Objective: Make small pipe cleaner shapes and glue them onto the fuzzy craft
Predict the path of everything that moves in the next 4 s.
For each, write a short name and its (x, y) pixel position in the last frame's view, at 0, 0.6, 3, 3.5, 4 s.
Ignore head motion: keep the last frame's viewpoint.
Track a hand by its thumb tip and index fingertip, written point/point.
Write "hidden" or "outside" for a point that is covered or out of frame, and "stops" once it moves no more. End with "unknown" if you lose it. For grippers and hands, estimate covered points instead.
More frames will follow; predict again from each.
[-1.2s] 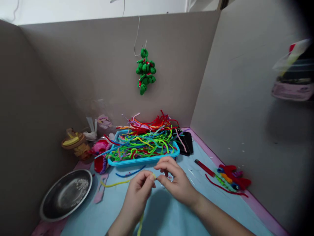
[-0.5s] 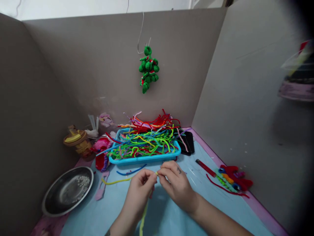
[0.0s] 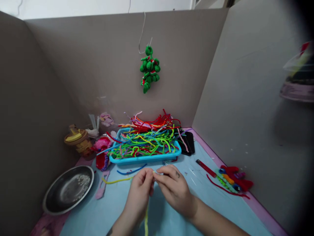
pale yellow pipe cleaner: (147, 211) (145, 213) outside outside hidden
left hand: (153, 171)/(153, 181) (154, 173)/(154, 178) outside outside outside

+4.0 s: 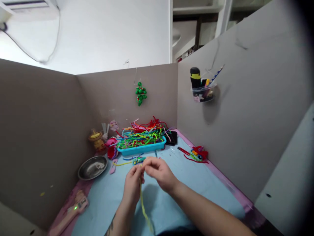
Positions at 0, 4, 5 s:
pale yellow pipe cleaner: (142, 200) (143, 193) (140, 193)
left hand: (142, 166)/(143, 169) (150, 159)/(152, 158) (148, 169)/(149, 173)

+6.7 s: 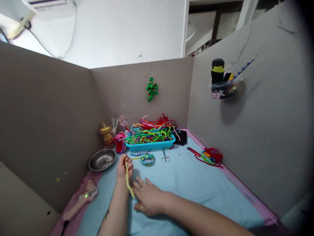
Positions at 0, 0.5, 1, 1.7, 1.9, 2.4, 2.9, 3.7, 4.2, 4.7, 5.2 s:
pale yellow pipe cleaner: (128, 180) (141, 182) (144, 185) (143, 183) (145, 184) (146, 183) (146, 183) (145, 182) (154, 184) (152, 182) (152, 181)
left hand: (126, 156)/(126, 158) (146, 157)/(146, 161) (154, 164)/(153, 172) (154, 165)/(154, 167) (156, 167)/(155, 168) (153, 163)/(153, 166) (155, 164)/(154, 168) (155, 166)/(154, 170) (155, 165)/(155, 168) (154, 164)/(153, 167) (155, 165)/(154, 165)
right hand: (136, 208)/(130, 186) (167, 166)/(167, 163) (157, 164)/(154, 165) (158, 164)/(157, 166) (159, 164)/(157, 165) (156, 168)/(151, 165) (156, 165)/(154, 164) (158, 164)/(157, 167) (157, 166)/(155, 169) (158, 164)/(156, 162) (157, 165)/(155, 166)

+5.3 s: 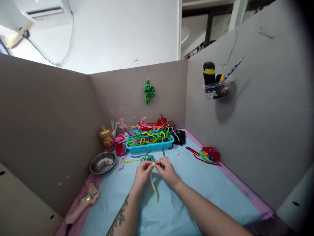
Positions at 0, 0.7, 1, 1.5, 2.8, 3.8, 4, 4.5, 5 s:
right hand: (156, 164)/(155, 166) (157, 163)/(157, 166) (159, 164)/(158, 166) (157, 166)/(154, 167) (155, 166)/(153, 165) (154, 169)/(149, 164) (154, 170)/(149, 164) (156, 165)/(152, 162) (158, 164)/(155, 164)

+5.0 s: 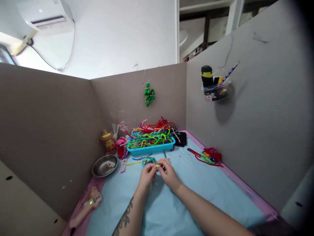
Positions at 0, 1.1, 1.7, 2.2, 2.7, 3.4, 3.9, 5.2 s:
pale yellow pipe cleaner: (153, 178) (157, 169) (159, 167) (158, 169) (155, 177) (153, 180) (152, 180) (149, 185)
left hand: (158, 166)/(158, 169) (159, 165)/(158, 168) (161, 165)/(160, 166) (162, 164)/(161, 166) (159, 166)/(159, 168) (156, 167)/(156, 171) (155, 168)/(155, 173) (152, 171)/(153, 177)
right hand: (160, 167)/(157, 167) (161, 165)/(158, 164) (162, 163)/(159, 163) (162, 163)/(160, 163) (160, 164)/(158, 164) (157, 168)/(155, 168) (157, 170)/(153, 168) (154, 171)/(154, 175)

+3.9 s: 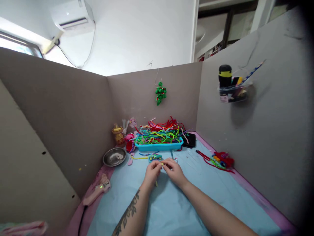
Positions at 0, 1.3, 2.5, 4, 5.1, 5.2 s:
pale yellow pipe cleaner: (158, 174) (155, 179) (151, 182) (154, 182) (161, 183) (160, 183)
left hand: (162, 164)/(161, 168) (159, 166)/(159, 172) (158, 167)/(158, 169) (159, 167)/(159, 173) stops
right hand: (163, 165)/(160, 164) (161, 167)/(161, 170) (158, 174)/(153, 164) (160, 169)/(159, 171) stops

